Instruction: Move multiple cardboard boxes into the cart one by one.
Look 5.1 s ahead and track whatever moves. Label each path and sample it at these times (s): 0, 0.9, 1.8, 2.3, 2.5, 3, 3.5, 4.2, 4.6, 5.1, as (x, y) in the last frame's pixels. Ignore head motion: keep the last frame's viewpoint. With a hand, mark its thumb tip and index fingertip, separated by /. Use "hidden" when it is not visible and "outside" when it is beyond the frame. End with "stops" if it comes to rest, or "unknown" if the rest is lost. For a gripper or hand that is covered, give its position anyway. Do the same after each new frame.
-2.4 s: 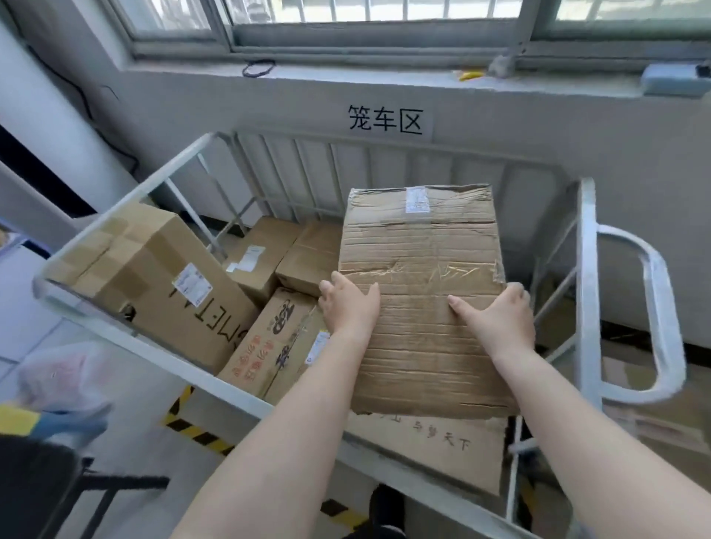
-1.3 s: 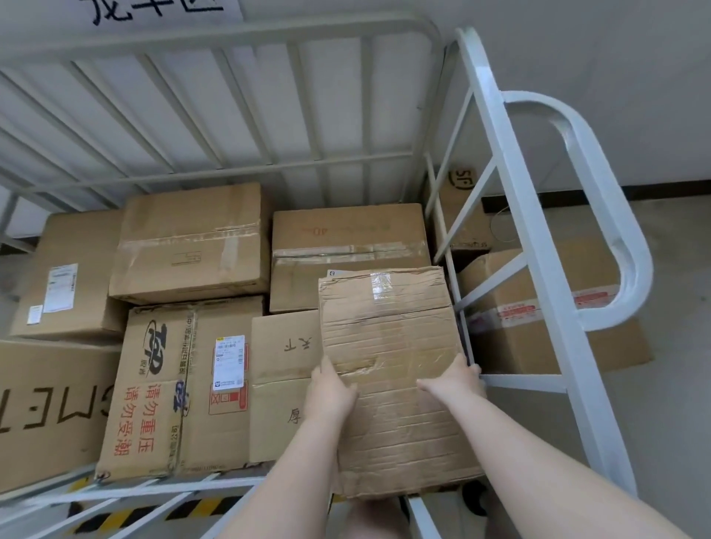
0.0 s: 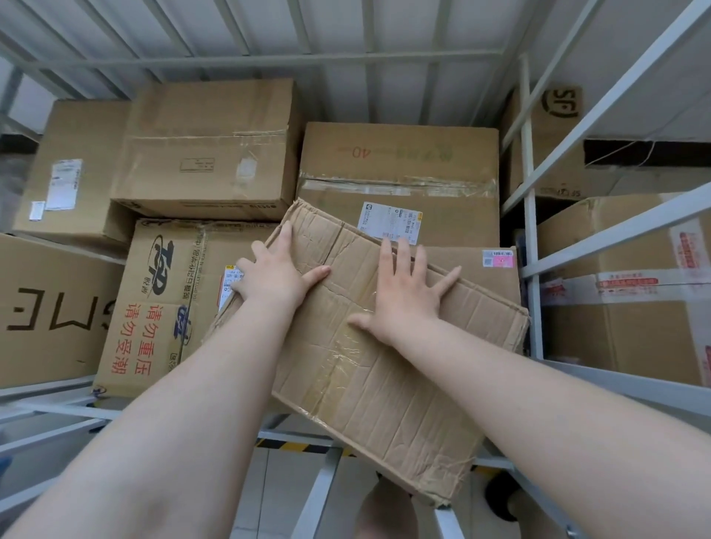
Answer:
worn creased cardboard box: (372, 350) (422, 373) (384, 360) stops
cardboard box with crossed white and red tape: (628, 289) (628, 289) (628, 289) (628, 289) (628, 289) (638, 282) outside hidden hidden (433, 95)
left hand: (328, 265)/(285, 223) (350, 317)/(277, 294) unknown
right hand: (347, 316)/(387, 235) (403, 367)/(399, 260) unknown

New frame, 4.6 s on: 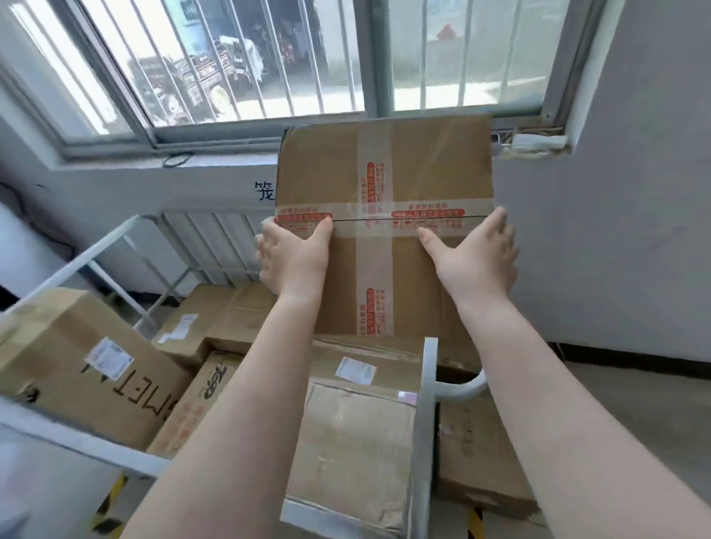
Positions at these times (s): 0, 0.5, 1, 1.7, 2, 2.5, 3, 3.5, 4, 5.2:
cardboard box with crossed white and red tape: (383, 228) (367, 306) (381, 318) (367, 323) stops
large printed cardboard box with pink tape: (483, 456) (483, 456) (483, 456) (483, 456) (483, 456) (483, 456) (486, 440) (496, 445) (616, 434) (424, 123)
left hand: (325, 213)/(274, 216) (328, 290)/(309, 291) (341, 308)/(333, 302) (378, 273)/(370, 265) (513, 309)/(500, 296) (523, 444)/(505, 428) (465, 439)/(437, 431) (470, 433)/(439, 431) (558, 412)/(520, 408) (350, 139)/(315, 149)
right hand: (421, 223)/(503, 201) (370, 288)/(407, 285) (383, 310)/(414, 307) (400, 279)/(416, 264) (544, 330)/(560, 319) (564, 449)/(583, 446) (509, 450)/(539, 453) (522, 455)/(544, 461) (675, 440)/(710, 456) (469, 101)/(489, 95)

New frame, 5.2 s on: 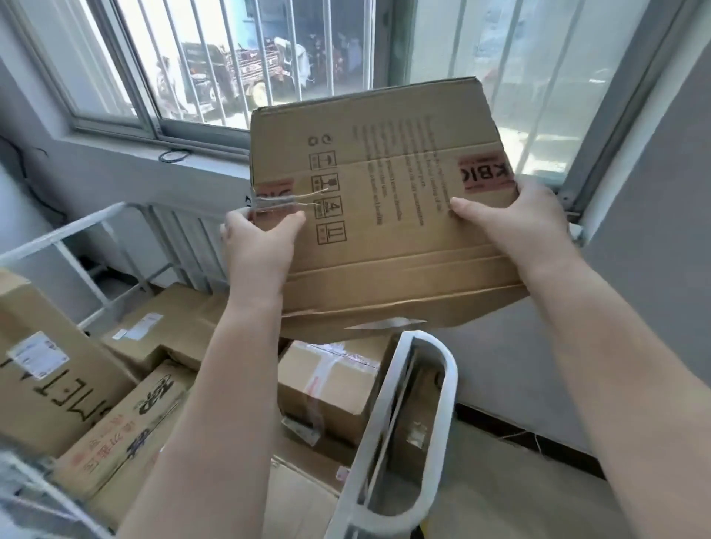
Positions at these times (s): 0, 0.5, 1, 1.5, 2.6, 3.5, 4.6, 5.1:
large printed cardboard box with pink tape: (383, 211) (316, 260) (340, 294) (345, 291) stops
SF Express cardboard box: (420, 422) (420, 422) (420, 422) (420, 422) (424, 411) (545, 536) (248, 470) (263, 498)
left hand: (297, 207)/(259, 206) (282, 289)/(244, 298) (322, 299)/(290, 308) (425, 333)/(408, 329) (422, 434)/(411, 446) outside outside outside
right hand: (449, 193)/(481, 186) (341, 224)/(353, 211) (353, 254)/(369, 244) (456, 304)/(456, 292) (440, 397)/(443, 374) (561, 455)/(547, 426) (297, 407)/(308, 386) (308, 455)/(306, 413)

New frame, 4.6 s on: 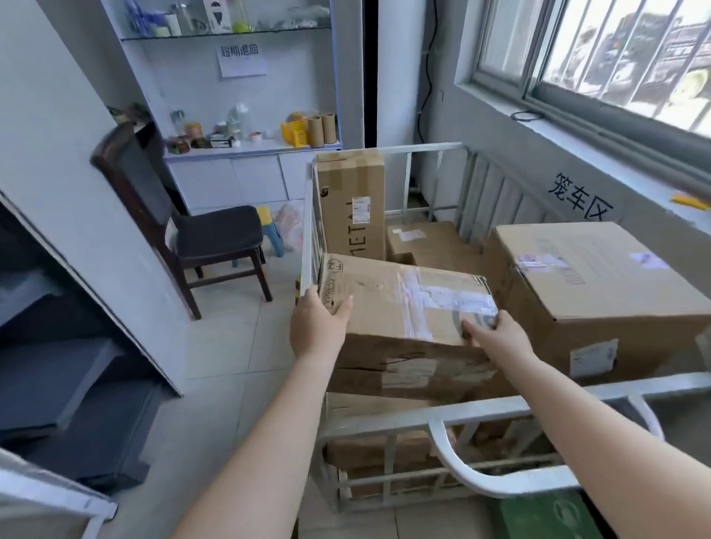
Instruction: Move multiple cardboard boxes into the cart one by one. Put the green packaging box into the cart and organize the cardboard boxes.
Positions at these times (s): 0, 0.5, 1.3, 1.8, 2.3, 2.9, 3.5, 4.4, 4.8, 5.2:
SF Express cardboard box: (405, 328) (398, 364) (393, 357) stops
green packaging box: (550, 518) (550, 518) (550, 518) (550, 518) (547, 535) outside outside (158, 242) (257, 167) (350, 185)
left hand: (346, 292)/(320, 287) (337, 359)/(329, 351) outside outside (527, 529)/(510, 520) outside outside (79, 221)/(62, 210) (209, 135)/(206, 124) (322, 149)/(324, 140)
right hand: (462, 319)/(481, 321) (442, 364)/(463, 347) outside/(662, 526) outside (567, 533)/(595, 536) outside outside (177, 242)/(217, 236) (258, 172)/(285, 175) (343, 188)/(364, 199)

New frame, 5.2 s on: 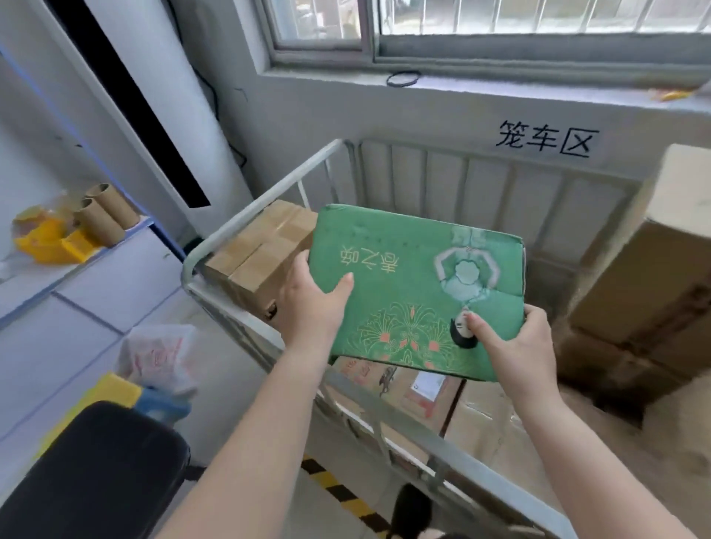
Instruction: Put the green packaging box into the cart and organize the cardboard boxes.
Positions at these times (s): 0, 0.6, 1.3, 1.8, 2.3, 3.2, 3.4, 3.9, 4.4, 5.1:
large printed cardboard box with pink tape: (655, 256) (655, 256) (655, 256) (655, 256) (655, 256) (655, 256) (655, 256) (655, 256) (655, 256) (700, 289)
SF Express cardboard box: (680, 456) (680, 456) (680, 456) (680, 456) outside (484, 313) (440, 290) (417, 316) stops
green packaging box: (420, 291) (394, 350) (392, 368) stops
left hand: (348, 271)/(315, 250) (361, 334)/(350, 318) (427, 325)/(420, 306) outside/(707, 361) (704, 378)/(674, 349) (447, 277)/(426, 274) (406, 266)/(387, 264) (403, 304)/(385, 285) (674, 200)/(641, 186) (660, 263)/(632, 221)
right hand: (467, 314)/(506, 305) (409, 364)/(446, 369) (455, 336)/(481, 342) outside (695, 432)/outside (514, 305)/(581, 305) (462, 283)/(515, 276) (450, 317)/(480, 306) outside outside

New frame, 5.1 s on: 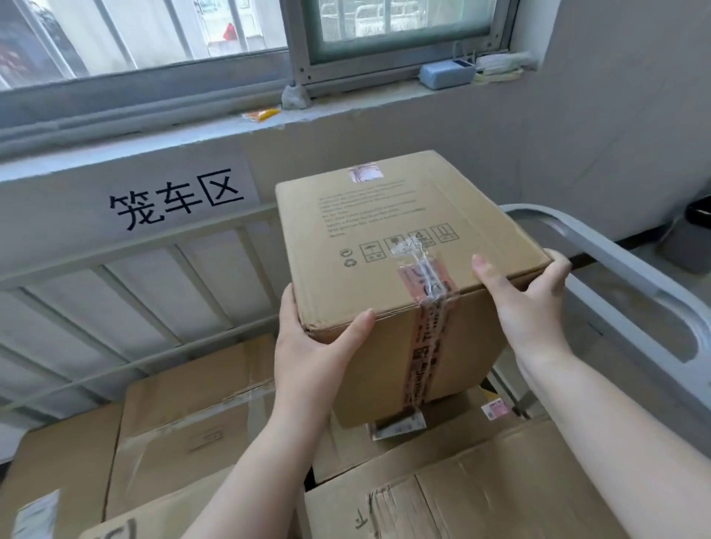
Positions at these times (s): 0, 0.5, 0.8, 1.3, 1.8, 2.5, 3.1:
worn creased cardboard box: (489, 495) (489, 495) outside (503, 506) (471, 484) (466, 456) (466, 456)
large printed cardboard box with pink tape: (411, 278) (430, 261) stops
left hand: (372, 311)/(308, 267) (403, 513)/(322, 461) outside (403, 535)/(354, 483) (381, 532)/(336, 487) outside outside
right hand: (474, 254)/(528, 244) (414, 504)/(478, 421) outside/(485, 507) outside/(440, 454) outside/(400, 445) outside outside

